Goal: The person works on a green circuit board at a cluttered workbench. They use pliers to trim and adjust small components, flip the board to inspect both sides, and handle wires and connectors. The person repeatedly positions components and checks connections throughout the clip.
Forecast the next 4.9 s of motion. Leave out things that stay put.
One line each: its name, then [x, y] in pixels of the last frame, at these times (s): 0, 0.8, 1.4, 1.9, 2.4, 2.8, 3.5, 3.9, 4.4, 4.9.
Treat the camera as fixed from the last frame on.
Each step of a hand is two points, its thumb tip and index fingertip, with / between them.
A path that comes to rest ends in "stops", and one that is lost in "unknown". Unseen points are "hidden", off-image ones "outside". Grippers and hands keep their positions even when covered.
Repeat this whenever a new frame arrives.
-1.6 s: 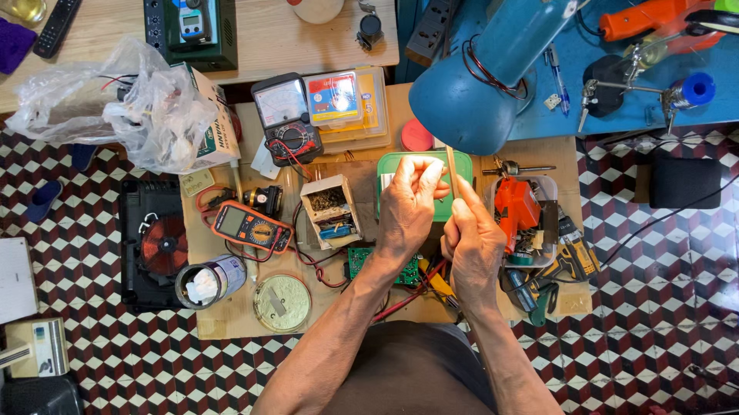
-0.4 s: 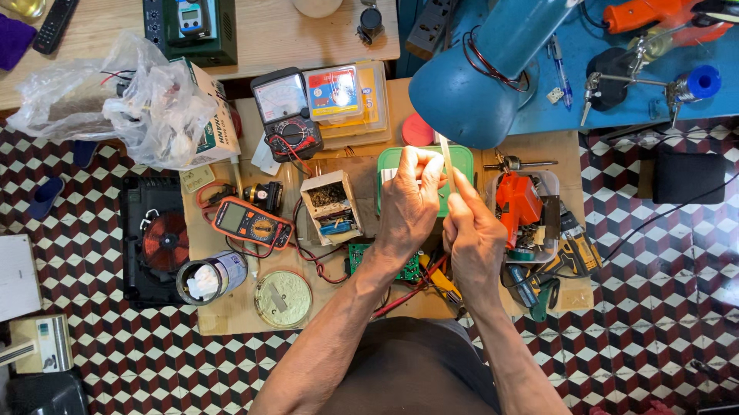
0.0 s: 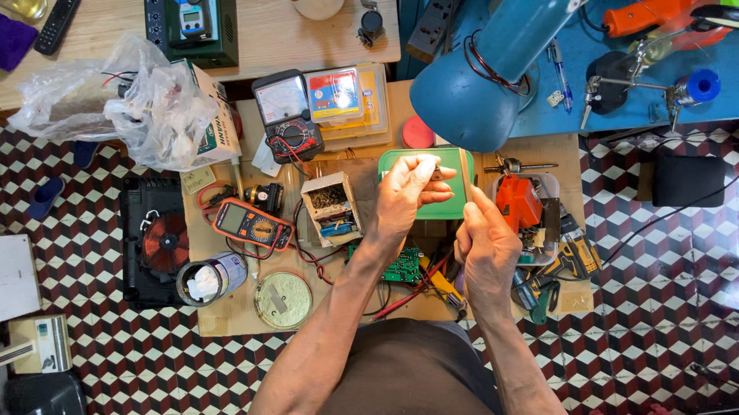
thin flat metal file: [466, 179] [441, 173] [441, 174] [443, 163] [444, 164] [446, 171] [442, 192] [423, 200] [407, 206] [409, 195]
small black transistor: [436, 173] hidden hidden hidden hidden hidden hidden [403, 190] hidden hidden
left hand: [427, 163]/[439, 165] [428, 173]/[432, 172] [433, 172]/[431, 171] [435, 171]/[432, 172] [436, 167]/[434, 167] [423, 161]/[431, 160] [394, 195]/[404, 184] [390, 197]/[401, 189] [388, 195]/[393, 189] [391, 185]/[396, 181]
right hand: [470, 209]/[463, 185] [452, 212]/[449, 185] [455, 213]/[447, 187] [454, 203]/[447, 177] [455, 203]/[449, 177] [458, 218]/[454, 191] [451, 229]/[449, 210] [434, 237]/[435, 209] [417, 242]/[414, 210] [420, 233]/[416, 196]

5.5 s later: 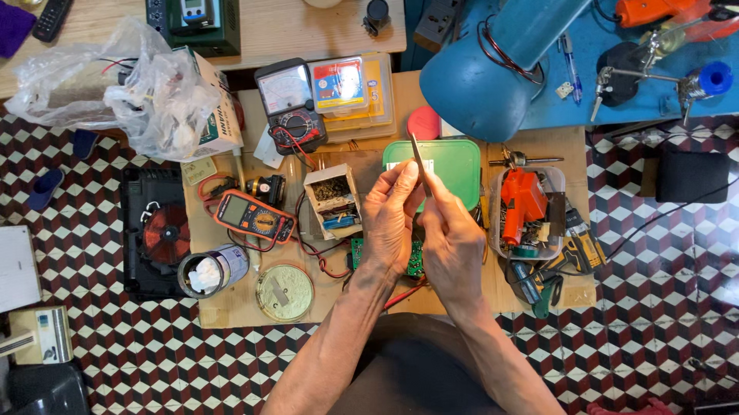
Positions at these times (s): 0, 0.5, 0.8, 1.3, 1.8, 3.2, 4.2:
thin flat metal file: [420, 165] [432, 169] [437, 163] [439, 161] [455, 156] [439, 153] [442, 144]
small black transistor: hidden hidden hidden hidden [436, 147] [432, 161] hidden
left hand: [407, 173]/[411, 167] [415, 163]/[418, 158] [418, 156]/[421, 151] [419, 156]/[422, 150] [421, 153]/[424, 146] [420, 156]/[424, 147] [436, 152]/[435, 148]
right hand: [427, 208]/[425, 174] [436, 199]/[438, 162] [443, 194]/[443, 158] [445, 188]/[445, 151] [456, 175]/[456, 143] [450, 184]/[442, 158] [449, 178]/[447, 151]

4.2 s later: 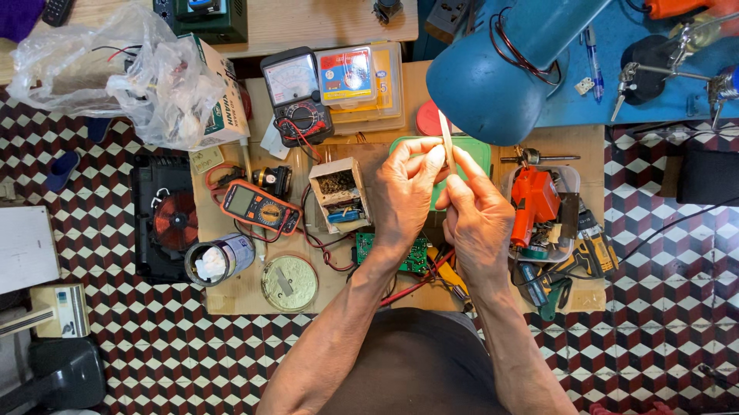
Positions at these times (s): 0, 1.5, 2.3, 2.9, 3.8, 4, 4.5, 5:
thin flat metal file: [447, 143] [463, 152] [461, 149] [457, 155] [459, 156] [458, 161] [459, 149] [465, 169]
right hand: [453, 179]/[452, 150] [466, 179]/[465, 146] [462, 174]/[462, 142] [466, 192]/[463, 162] [461, 190]/[461, 158] [461, 189]/[462, 156] [462, 180]/[457, 148] [471, 210]/[470, 178]

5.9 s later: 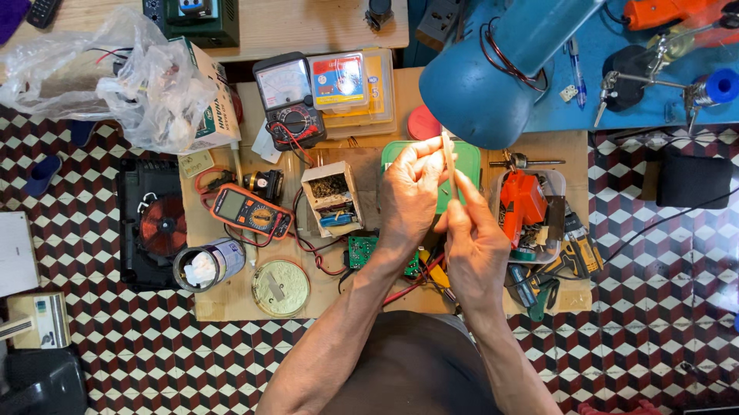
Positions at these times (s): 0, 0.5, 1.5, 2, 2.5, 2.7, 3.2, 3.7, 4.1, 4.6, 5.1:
thin flat metal file: [450, 165] [441, 154] [551, 90] [529, 114] stops
small black transistor: hidden hidden [428, 220] [390, 263] [410, 296] [418, 310] [453, 310] [421, 291] [432, 338] [443, 374] [449, 409]
green and tan circuit board: [385, 256] [385, 256] [385, 256] [385, 256] [385, 256] [386, 249] [392, 254] [379, 282] [395, 324] [416, 349] [397, 372]
left hand: [438, 152]/[445, 139] [431, 158]/[438, 148] [420, 213]/[427, 212] [382, 247]/[389, 253] [380, 259]/[383, 270] [361, 252]/[349, 241] [365, 239]/[359, 235] [375, 266]/[370, 259] [385, 331]/[380, 323] [373, 384]/[373, 339] [366, 343]/[392, 352]
right hand: [454, 193]/[456, 158] [447, 185]/[448, 151] [544, 95]/[559, 79] [394, 284]/[395, 261] [396, 333]/[398, 322] [423, 313]/[424, 306] [468, 312]/[465, 310] [428, 281]/[425, 286] [436, 325]/[427, 332] [446, 354]/[441, 373] [440, 377]/[433, 387]

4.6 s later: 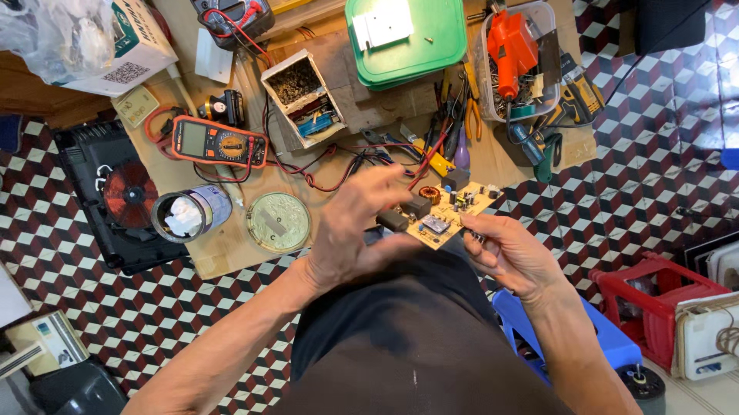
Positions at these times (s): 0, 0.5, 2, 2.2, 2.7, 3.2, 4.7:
small black transistor: [476, 236] [499, 243] [418, 80] [416, 78] [413, 78] [435, 81] [440, 83]
green and tan circuit board: [445, 211] [441, 200] [374, 52] stops
left hand: [413, 240]/[401, 196] [395, 198]/[422, 211] [405, 90]/[403, 78] [408, 92]/[407, 82] [403, 90]/[402, 79] [392, 86]/[394, 79] [376, 75]/[386, 70]
right hand: [473, 217]/[473, 236] [481, 215]/[475, 232] [421, 90]/[419, 67] [423, 89]/[422, 70] [420, 84]/[425, 75] [443, 77]/[436, 82] [456, 73]/[449, 70]

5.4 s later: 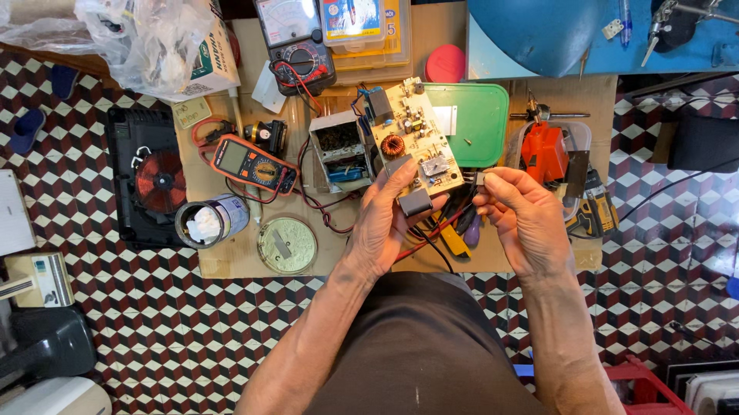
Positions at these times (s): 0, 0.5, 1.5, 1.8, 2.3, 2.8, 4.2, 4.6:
small black transistor: [479, 179] [480, 139] [459, 165] [462, 167] [489, 154] [473, 152] [465, 155] [465, 155]
green and tan circuit board: [411, 143] [409, 103] [414, 100] [412, 105] [421, 110] stops
left hand: [407, 168]/[418, 156] [419, 134]/[423, 116] [421, 132]/[427, 117] [425, 140]/[427, 125] [428, 146]/[431, 130] [429, 143]/[435, 130] stops
right hand: [499, 181]/[492, 173] [502, 138]/[497, 130] [472, 186]/[471, 167] [475, 179]/[478, 169] [501, 150]/[494, 146] [487, 148]/[480, 145] [477, 151]/[472, 150] [473, 153]/[472, 148]

